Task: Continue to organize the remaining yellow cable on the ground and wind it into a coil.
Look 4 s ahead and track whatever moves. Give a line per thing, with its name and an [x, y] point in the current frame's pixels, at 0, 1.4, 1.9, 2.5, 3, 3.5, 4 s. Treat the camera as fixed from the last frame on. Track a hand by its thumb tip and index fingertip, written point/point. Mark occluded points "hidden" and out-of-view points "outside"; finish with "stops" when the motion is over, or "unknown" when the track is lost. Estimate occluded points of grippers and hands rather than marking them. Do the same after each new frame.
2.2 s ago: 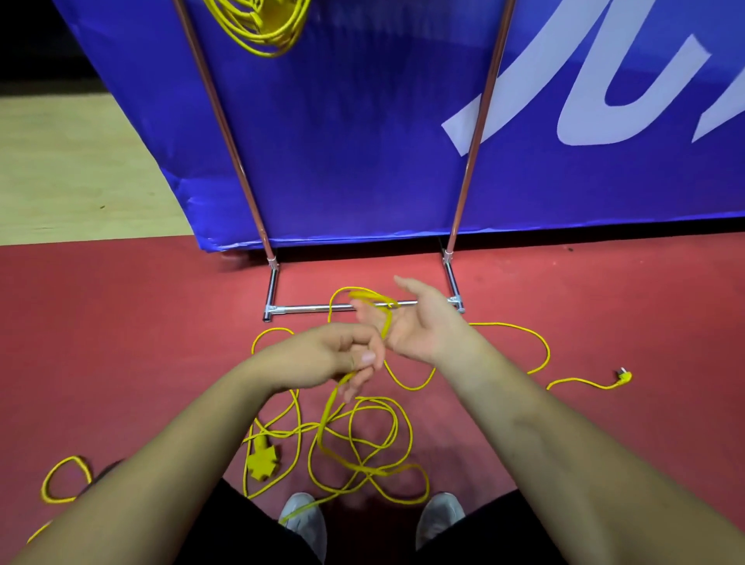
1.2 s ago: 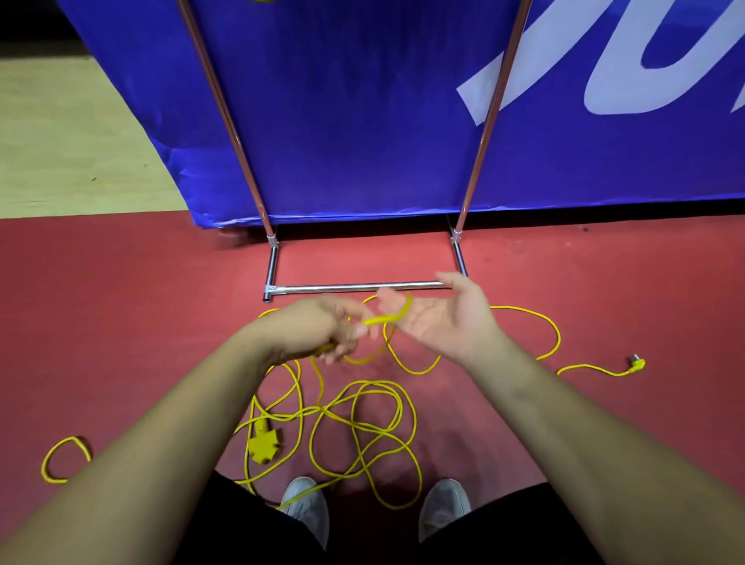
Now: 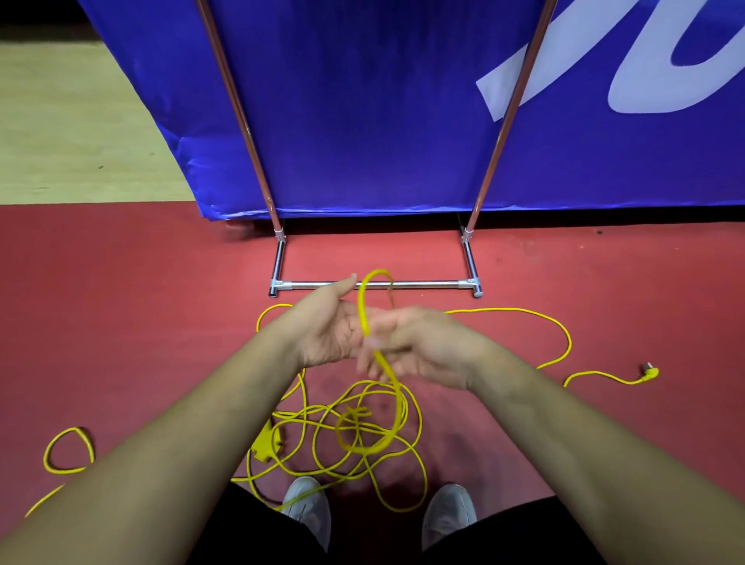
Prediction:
yellow extension cable: [354, 412] [342, 407] [335, 408] [351, 404] [348, 400] [342, 403] [348, 405]
left hand: [366, 278]/[393, 320] [357, 266]/[367, 280] [378, 287]/[374, 294] [368, 266]/[367, 254] [307, 245]/[305, 263] [351, 260]/[349, 284] [387, 284]/[387, 266]
right hand: [365, 343]/[353, 346] [397, 332]/[400, 341] [376, 300]/[393, 313] [403, 318]/[415, 335] [473, 347]/[465, 354] [403, 323]/[413, 329] [405, 294]/[412, 307]

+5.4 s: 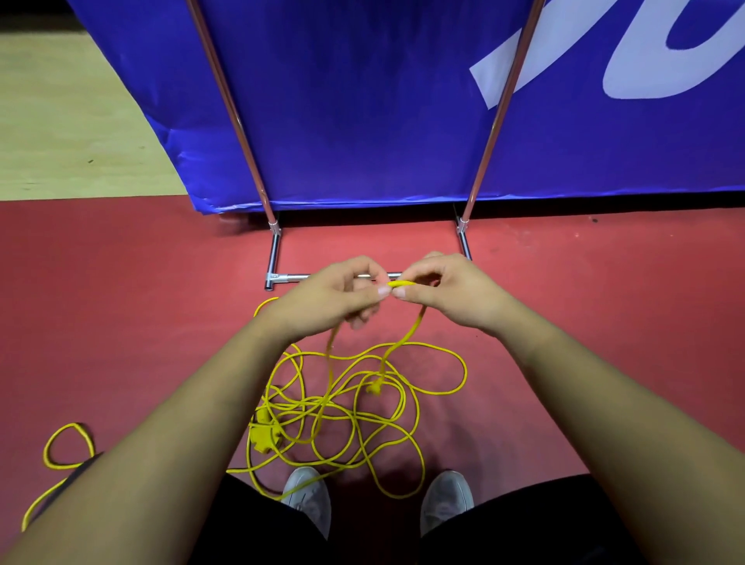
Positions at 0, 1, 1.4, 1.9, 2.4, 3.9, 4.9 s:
yellow extension cable: [340, 394] [335, 397] [342, 383] [340, 374] [337, 381] [341, 375] [341, 368]
left hand: [391, 289]/[384, 292] [368, 302]/[373, 257] [347, 278]/[339, 294] [342, 247]/[361, 268] [299, 247]/[295, 252] [294, 233]/[311, 253] [340, 256]/[353, 275]
right hand: [394, 293]/[397, 294] [384, 285]/[381, 299] [450, 213]/[431, 219] [443, 229]/[434, 242] [433, 257]/[453, 273] [474, 276]/[467, 281] [383, 271]/[392, 280]

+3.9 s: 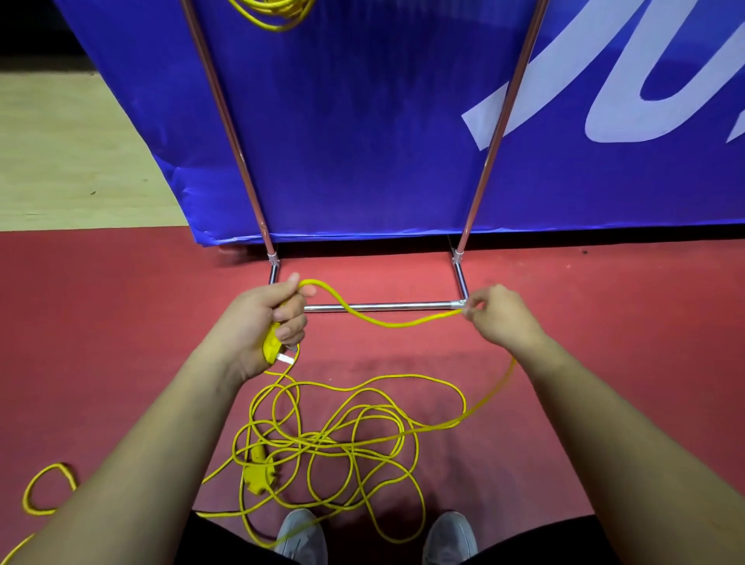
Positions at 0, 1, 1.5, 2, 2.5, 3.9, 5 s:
yellow extension cable: [342, 415] [344, 409] [346, 412] [342, 397] [347, 403] [345, 412] [331, 398]
left hand: [299, 275]/[315, 294] [344, 296]/[356, 316] [357, 317]/[363, 341] [324, 312]/[333, 328] [337, 307]/[341, 328] [346, 305]/[355, 331] [320, 275]/[325, 299]
right hand: [472, 312]/[465, 318] [385, 311]/[394, 319] [363, 328]/[370, 335] [401, 313]/[396, 317] [378, 331]/[399, 338] [414, 307]/[420, 311] [406, 373]/[401, 389]

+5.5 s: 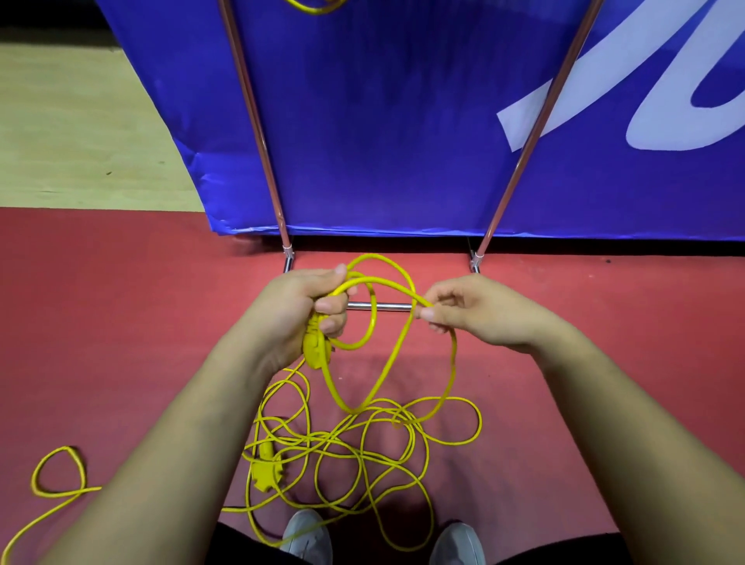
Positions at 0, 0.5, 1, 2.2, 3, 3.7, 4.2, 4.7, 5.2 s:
yellow extension cable: [349, 408] [342, 411] [339, 409] [361, 411] [365, 419] [352, 400] [327, 402] [352, 413] [357, 410]
left hand: [349, 271]/[350, 290] [377, 308]/[376, 336] [360, 307]/[367, 329] [369, 290]/[368, 310] [382, 299]/[382, 324] [321, 241]/[320, 265] [350, 270]/[356, 293] [366, 288]/[369, 308] [388, 329]/[393, 346]
right hand: [419, 313]/[422, 319] [371, 326]/[383, 329] [429, 293]/[424, 298] [419, 325]/[432, 326] [419, 295]/[420, 301] [458, 320]/[466, 324] [420, 390]/[422, 394] [446, 312]/[448, 318] [384, 329]/[388, 330]

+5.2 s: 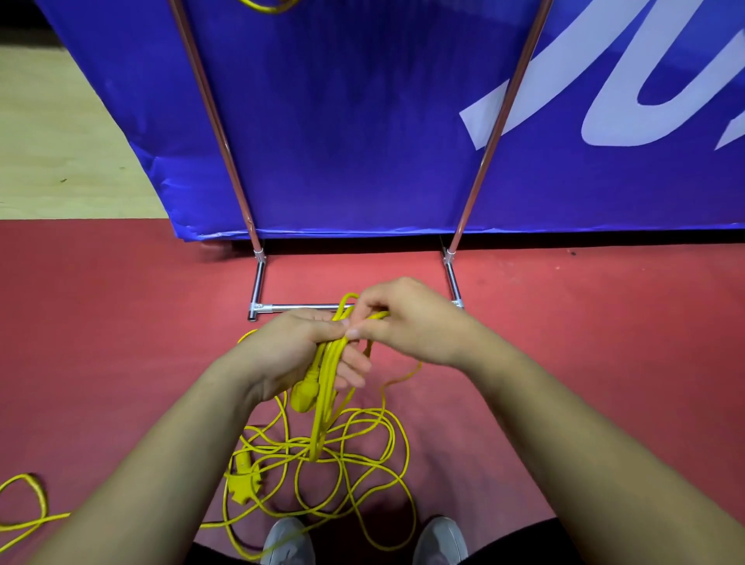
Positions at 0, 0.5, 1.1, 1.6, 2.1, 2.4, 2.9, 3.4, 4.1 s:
yellow extension cable: [324, 412] [300, 405] [310, 418] [324, 421] [314, 411] [311, 391] [289, 381] [309, 413] [315, 413]
left hand: [354, 328]/[359, 345] [312, 318]/[314, 332] [341, 319]/[344, 340] [344, 318]/[353, 348] [294, 268]/[308, 279] [269, 256]/[298, 268] [252, 244]/[283, 252] [349, 336]/[348, 346] [341, 336]/[354, 344]
right hand: [348, 329]/[353, 329] [414, 293]/[410, 295] [339, 336]/[356, 319] [378, 304]/[392, 307] [401, 315]/[414, 322] [398, 305]/[408, 313] [406, 308]/[417, 319] [369, 332]/[359, 327] [346, 332]/[355, 333]

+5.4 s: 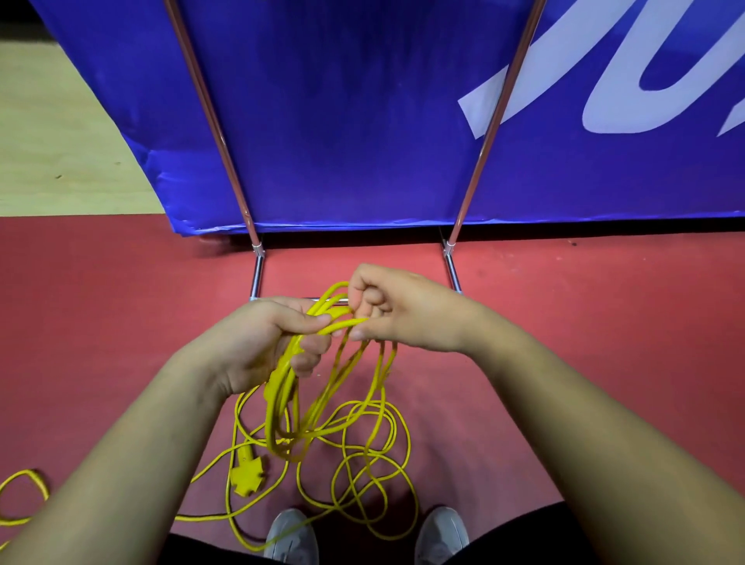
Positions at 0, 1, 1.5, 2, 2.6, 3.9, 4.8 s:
yellow extension cable: [312, 410] [309, 397] [292, 381] [283, 384] [294, 384] [279, 385] [320, 400]
left hand: [333, 325]/[340, 333] [292, 274]/[290, 288] [255, 258]/[248, 264] [272, 261]/[265, 271] [269, 256]/[268, 267] [305, 301]/[306, 308] [343, 303]/[345, 309]
right hand: [350, 336]/[358, 313] [406, 305]/[411, 306] [432, 301]/[419, 276] [418, 331]/[403, 302] [397, 334]/[403, 344] [405, 286]/[397, 290] [356, 287]/[364, 308]

